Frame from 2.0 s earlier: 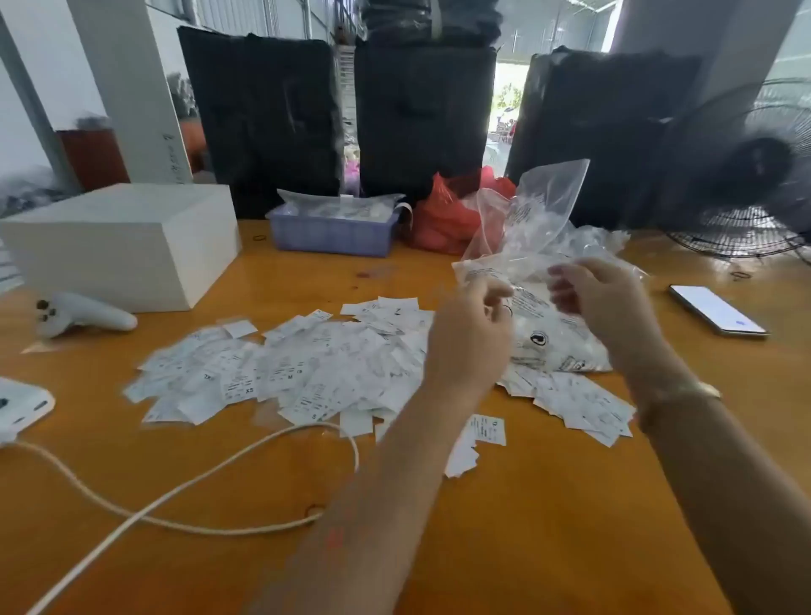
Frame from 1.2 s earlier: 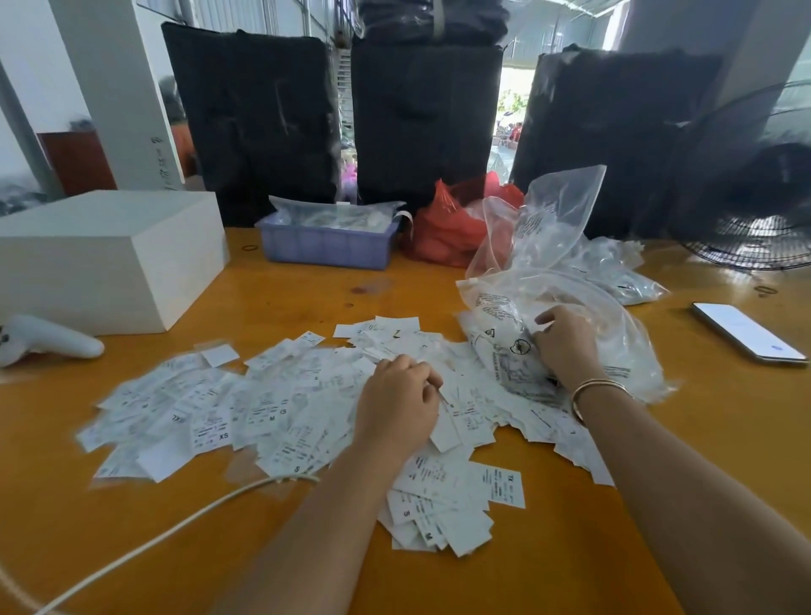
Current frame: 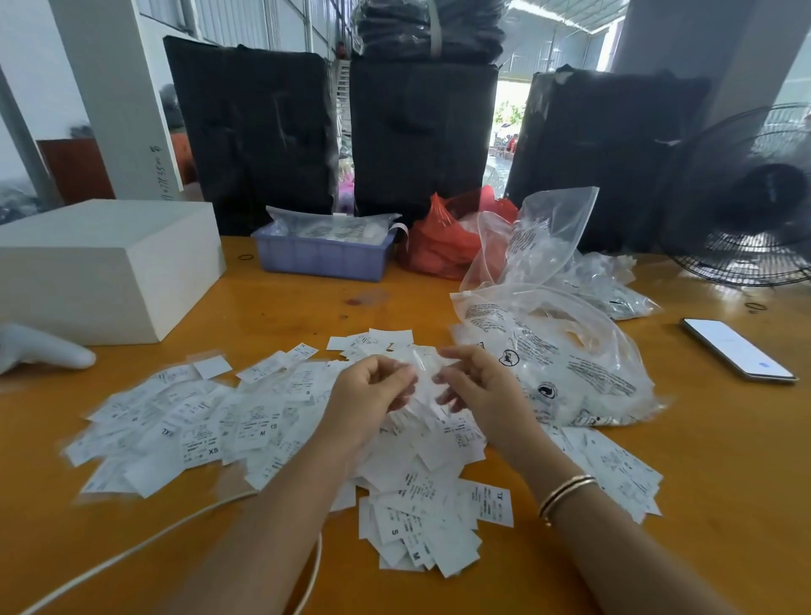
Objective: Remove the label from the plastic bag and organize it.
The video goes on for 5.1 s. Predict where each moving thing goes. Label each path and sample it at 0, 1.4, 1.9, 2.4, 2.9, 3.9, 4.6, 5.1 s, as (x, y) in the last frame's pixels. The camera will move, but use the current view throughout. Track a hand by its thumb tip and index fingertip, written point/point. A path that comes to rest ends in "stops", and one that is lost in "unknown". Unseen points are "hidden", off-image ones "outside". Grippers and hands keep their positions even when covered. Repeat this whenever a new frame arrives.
small clear plastic bag: (427, 377) (412, 379) (408, 380) (407, 384) (409, 380) (395, 390) (405, 391) (403, 390)
white printed label: hidden hidden (461, 354) (441, 375) (447, 373) (431, 393) (427, 393) (428, 402)
left hand: (411, 367)/(413, 369) (399, 372)/(389, 351) (404, 361)/(397, 361) (406, 363)/(405, 361) (401, 365)/(404, 366) (403, 366)/(392, 364) (421, 385)/(410, 362) (421, 375)/(407, 350)
right hand: (437, 370)/(432, 355) (422, 379)/(418, 391) (455, 362)/(461, 330) (431, 382)/(433, 357) (437, 378)/(442, 356) (422, 394)/(421, 380) (433, 380)/(426, 384) (425, 390)/(424, 365)

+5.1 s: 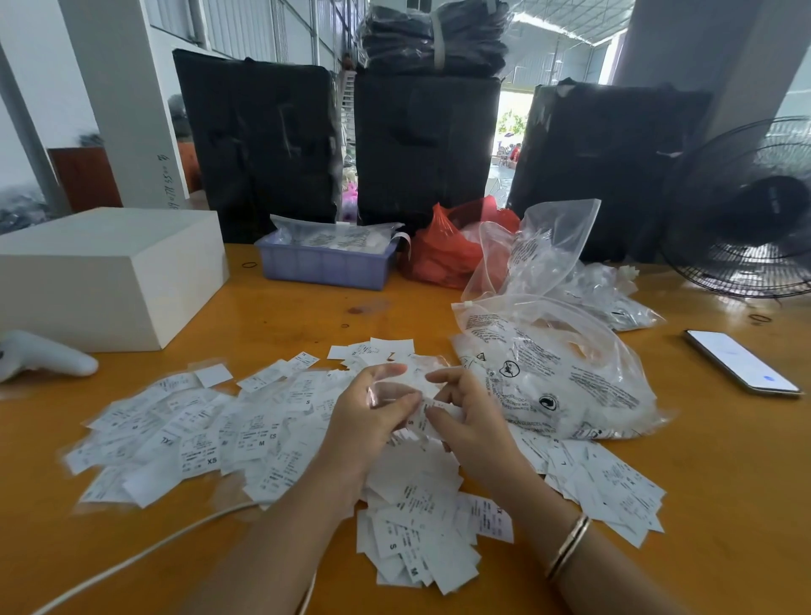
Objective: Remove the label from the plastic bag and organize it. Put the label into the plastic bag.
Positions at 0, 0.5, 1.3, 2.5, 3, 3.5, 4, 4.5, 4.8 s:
small clear plastic bag: (403, 401) (415, 409) (413, 403) (416, 409) (411, 408) (356, 380) hidden hidden hidden
white printed label: (428, 413) (429, 426) (434, 404) (437, 411) (414, 409) (356, 380) hidden hidden hidden
left hand: (421, 386)/(407, 360) (424, 390)/(418, 361) (415, 379)/(425, 382) (418, 383)/(420, 383) (418, 390)/(411, 377) (371, 365)/(358, 354) (310, 377)/(291, 344) (420, 409)/(425, 400) (418, 397)/(421, 386)
right hand: (425, 401)/(424, 376) (419, 398)/(418, 413) (436, 393)/(440, 409) (432, 397)/(438, 412) (429, 394)/(430, 402) (418, 402)/(397, 366) (535, 362)/(526, 363) (538, 352)/(534, 367) (522, 316)/(518, 316)

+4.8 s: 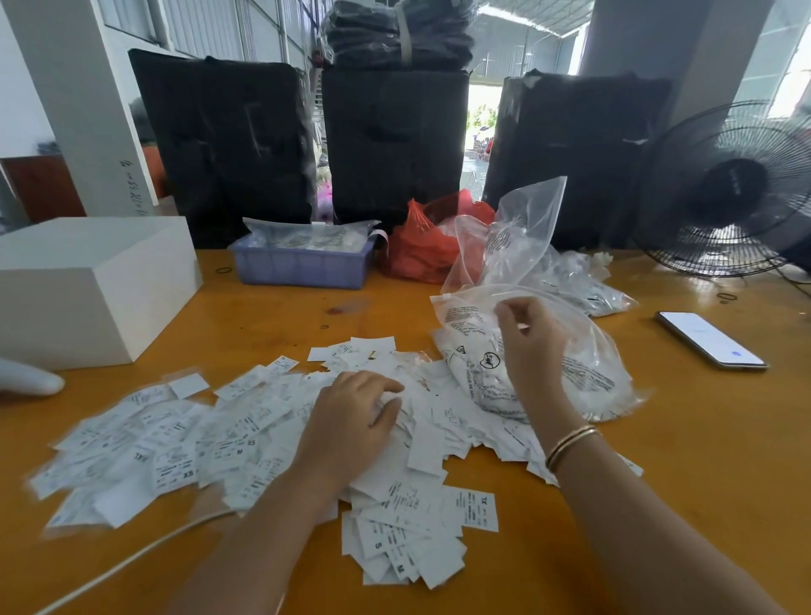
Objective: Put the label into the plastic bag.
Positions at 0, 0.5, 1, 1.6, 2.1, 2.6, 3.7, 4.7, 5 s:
small clear plastic bag: (517, 322) (404, 387) (350, 382) (353, 376) (366, 380) (379, 385) (390, 394) (376, 387) (378, 396)
white printed label: hidden hidden hidden (440, 372) (423, 405) (408, 409) (412, 416) (402, 395) (394, 406)
left hand: (399, 394)/(402, 383) (402, 377)/(406, 391) (345, 368)/(343, 360) (360, 376)/(350, 348) (365, 370)/(364, 359) (379, 369)/(373, 357) (399, 376)/(384, 356) (386, 377)/(361, 343) (390, 377)/(366, 346)
right hand: (498, 307)/(494, 308) (408, 380)/(407, 381) (398, 404)/(398, 385) (451, 343)/(432, 343) (417, 367)/(415, 359) (402, 373)/(408, 362) (401, 376)/(409, 363) (398, 389)/(403, 406) (394, 403)/(394, 420)

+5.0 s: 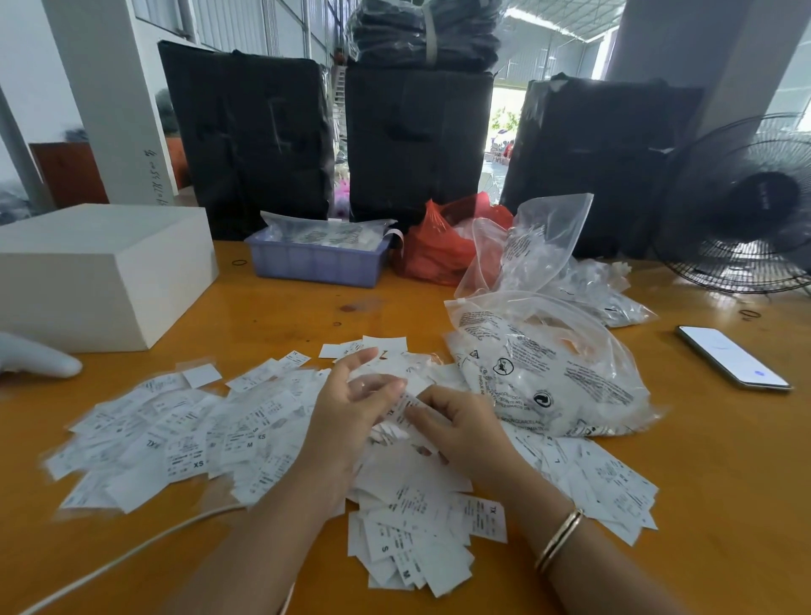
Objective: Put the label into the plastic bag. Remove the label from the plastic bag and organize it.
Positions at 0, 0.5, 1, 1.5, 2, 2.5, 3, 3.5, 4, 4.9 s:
small clear plastic bag: (390, 397) (396, 391) (396, 397) (396, 397) (324, 367) hidden hidden hidden hidden hidden
white printed label: (405, 408) (414, 394) (400, 398) (396, 397) (324, 367) hidden hidden hidden hidden hidden
small clear plastic bag: hidden hidden hidden hidden hidden hidden (540, 336) (417, 388) (369, 379) (385, 375)
left hand: (403, 379)/(381, 346) (397, 382)/(373, 340) (415, 387)/(390, 344) (407, 386)/(397, 365) (333, 363)/(336, 347) (339, 380)/(341, 362) (354, 384)/(358, 365) (418, 384)/(415, 366) (371, 369)/(376, 373) (377, 368)/(388, 378)
right hand: (406, 405)/(405, 422) (421, 394)/(425, 411) (409, 401)/(415, 416) (420, 383)/(397, 364) (505, 328)/(496, 323) (525, 356)/(522, 363) (535, 322)/(530, 333) (422, 385)/(422, 390) (405, 420)/(410, 399) (441, 377)/(453, 385)

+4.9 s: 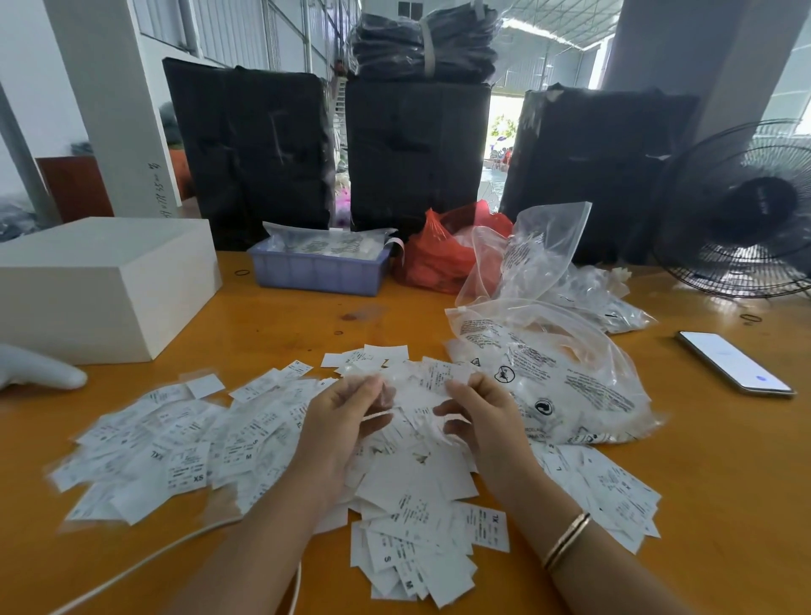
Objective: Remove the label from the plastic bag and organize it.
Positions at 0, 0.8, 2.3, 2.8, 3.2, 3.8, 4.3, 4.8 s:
small clear plastic bag: (387, 384) (383, 379) (326, 387) hidden hidden hidden hidden hidden
white printed label: (444, 377) (429, 381) (326, 390) hidden hidden hidden hidden hidden
small clear plastic bag: hidden hidden hidden hidden (540, 337) (413, 393) (387, 394) (397, 394)
left hand: (378, 377)/(390, 387) (377, 381)/(376, 373) (355, 385)/(318, 347) (363, 398)/(362, 366) (394, 407)/(407, 390) (397, 400)/(400, 397) (382, 386)/(389, 393) (388, 388)/(394, 395)
right hand: (442, 386)/(454, 394) (427, 391)/(432, 388) (536, 334)/(521, 319) (527, 361)/(526, 371) (529, 323)/(520, 328) (433, 384)/(422, 383) (430, 414)/(437, 424) (460, 376)/(454, 397)

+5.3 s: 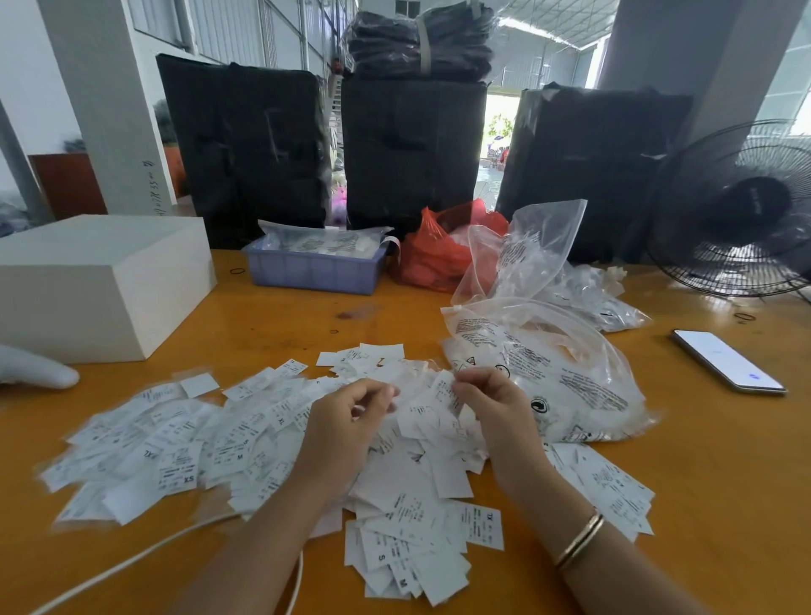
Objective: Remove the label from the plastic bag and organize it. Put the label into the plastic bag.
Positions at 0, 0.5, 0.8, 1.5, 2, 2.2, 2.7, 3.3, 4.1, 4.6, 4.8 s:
white printed label: (446, 392) (450, 390) (433, 400) (439, 399) (435, 391) (440, 394) (454, 377) (447, 375) (450, 374) (436, 383) (438, 388)
left hand: (387, 385)/(400, 388) (405, 398)/(410, 393) (409, 409)/(416, 394) (400, 396)/(410, 390) (405, 395)/(402, 394) (397, 391)/(401, 393) (404, 404)/(404, 396) (405, 399)/(402, 378) (398, 395)/(396, 376) (393, 384)/(394, 373) (385, 380)/(397, 380)
right hand: (450, 384)/(451, 373) (451, 380)/(455, 371) (433, 397)/(441, 388) (439, 389)/(454, 363) (437, 387)/(437, 366) (436, 399)/(431, 398) (444, 391)/(446, 384) (433, 385)/(437, 378) (435, 381)/(439, 380) (418, 393)/(414, 402) (417, 401)/(429, 411)

